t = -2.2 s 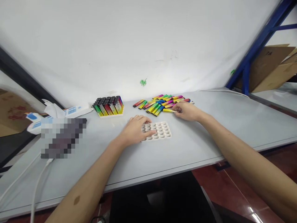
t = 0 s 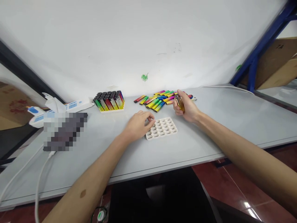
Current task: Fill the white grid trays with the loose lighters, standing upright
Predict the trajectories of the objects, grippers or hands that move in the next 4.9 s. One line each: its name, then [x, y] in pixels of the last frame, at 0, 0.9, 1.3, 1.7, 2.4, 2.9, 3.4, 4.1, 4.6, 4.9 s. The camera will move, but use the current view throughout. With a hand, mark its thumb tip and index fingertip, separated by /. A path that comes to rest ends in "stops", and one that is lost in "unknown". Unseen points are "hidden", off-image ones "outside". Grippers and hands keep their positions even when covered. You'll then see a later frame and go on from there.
white grid tray: [161, 128] [161, 129] [163, 128] [168, 128] [168, 131] [164, 128] stops
silver and yellow lighter: [180, 103] [177, 103] [175, 104] [158, 112] [152, 119] [150, 118] stops
red and yellow lighter: hidden hidden hidden hidden [186, 98] [187, 98] [186, 98] [177, 104] [178, 103] [179, 103]
left hand: [154, 121]/[154, 121] [157, 146]/[151, 121] [159, 142]/[150, 125] [164, 142]/[154, 125] [164, 144]/[151, 129] [161, 142]/[149, 127] [158, 139]/[148, 127] [156, 129]/[148, 125] [149, 121]/[147, 123] [154, 125]/[148, 124]
right hand: [178, 89]/[178, 105] [176, 92]/[181, 106] [174, 92]/[174, 107] [160, 109]/[164, 114] [153, 121]/[156, 122] [189, 99]/[188, 92] [187, 99]/[188, 97] [171, 95]/[174, 97] [174, 95]/[179, 105] [176, 91]/[179, 105]

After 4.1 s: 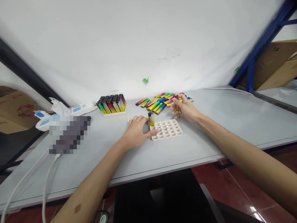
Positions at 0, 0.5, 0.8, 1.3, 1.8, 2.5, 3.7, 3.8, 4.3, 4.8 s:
red and yellow lighter: [177, 107] [179, 105] [179, 105] [175, 106] [164, 114] [160, 120] [156, 117] stops
silver and yellow lighter: hidden hidden hidden hidden hidden [186, 102] [189, 103] [190, 104] [180, 100] [177, 107]
left hand: [158, 130]/[150, 127] [151, 123]/[149, 125] [155, 127]/[149, 126] [161, 143]/[152, 123] [164, 146]/[157, 124] [164, 145]/[156, 123] [159, 139]/[151, 119] stops
right hand: [171, 98]/[174, 100] [175, 98]/[179, 108] [176, 94]/[180, 107] [173, 95]/[173, 108] [163, 109]/[166, 114] [159, 120]/[163, 120] [186, 102]/[194, 101] [187, 104]/[194, 102] [175, 100]/[174, 99] [174, 94]/[175, 108]

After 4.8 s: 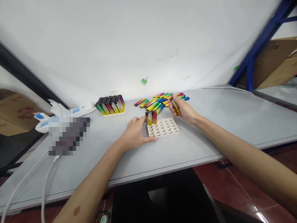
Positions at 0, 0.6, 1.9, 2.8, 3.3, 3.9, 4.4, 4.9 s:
silver and yellow lighter: [175, 107] [177, 105] [164, 113] [160, 116] stops
blue and yellow lighter: [185, 99] [185, 99] [185, 99] [187, 101] [190, 98] [180, 102] [178, 103] [177, 105]
right hand: [173, 94]/[173, 108] [174, 97]/[179, 108] [163, 109]/[165, 110] [185, 101]/[186, 100] [188, 102]/[192, 96] [178, 92]/[174, 100] [177, 93]/[178, 105] [174, 95]/[177, 107]

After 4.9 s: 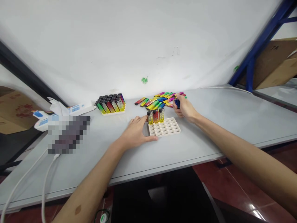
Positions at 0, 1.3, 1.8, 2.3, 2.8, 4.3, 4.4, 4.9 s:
blue and yellow lighter: [177, 104] [165, 112] stops
magenta and yellow lighter: hidden hidden hidden [173, 105] [184, 101] [174, 105] [173, 107] [171, 111]
right hand: [175, 94]/[178, 106] [164, 113]/[167, 112] [164, 118]/[169, 113] [178, 107]/[180, 105] [179, 93]/[181, 94] [172, 97]/[171, 104] [170, 101]/[171, 105] [169, 112]/[170, 109]

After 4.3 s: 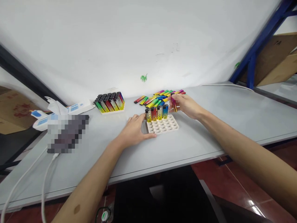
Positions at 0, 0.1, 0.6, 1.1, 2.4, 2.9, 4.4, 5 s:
magenta and yellow lighter: [174, 103] [173, 105] [171, 109] hidden [169, 108] stops
green and yellow lighter: [181, 97] [181, 97] [181, 97] [181, 97] [180, 94] [185, 102] [184, 101] [185, 89]
right hand: [171, 95]/[170, 102] [170, 99]/[171, 103] [168, 111]/[170, 108] unknown

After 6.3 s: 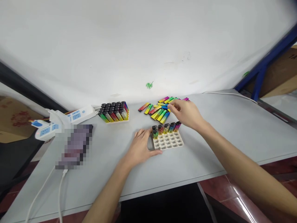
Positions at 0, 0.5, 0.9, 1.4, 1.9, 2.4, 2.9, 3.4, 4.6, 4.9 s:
green and yellow lighter: [161, 115] [153, 121] [147, 125] [146, 126] [148, 115] [189, 109] [190, 113] [188, 113] [176, 127] [165, 134]
left hand: [162, 152]/[154, 130] [161, 152]/[153, 130] [162, 154]/[154, 129] [143, 131]/[145, 128] [142, 127]/[145, 126] [144, 131]/[146, 130] [144, 131]/[145, 131] [144, 131]/[146, 131] [157, 140]/[156, 129] [160, 141]/[158, 130]

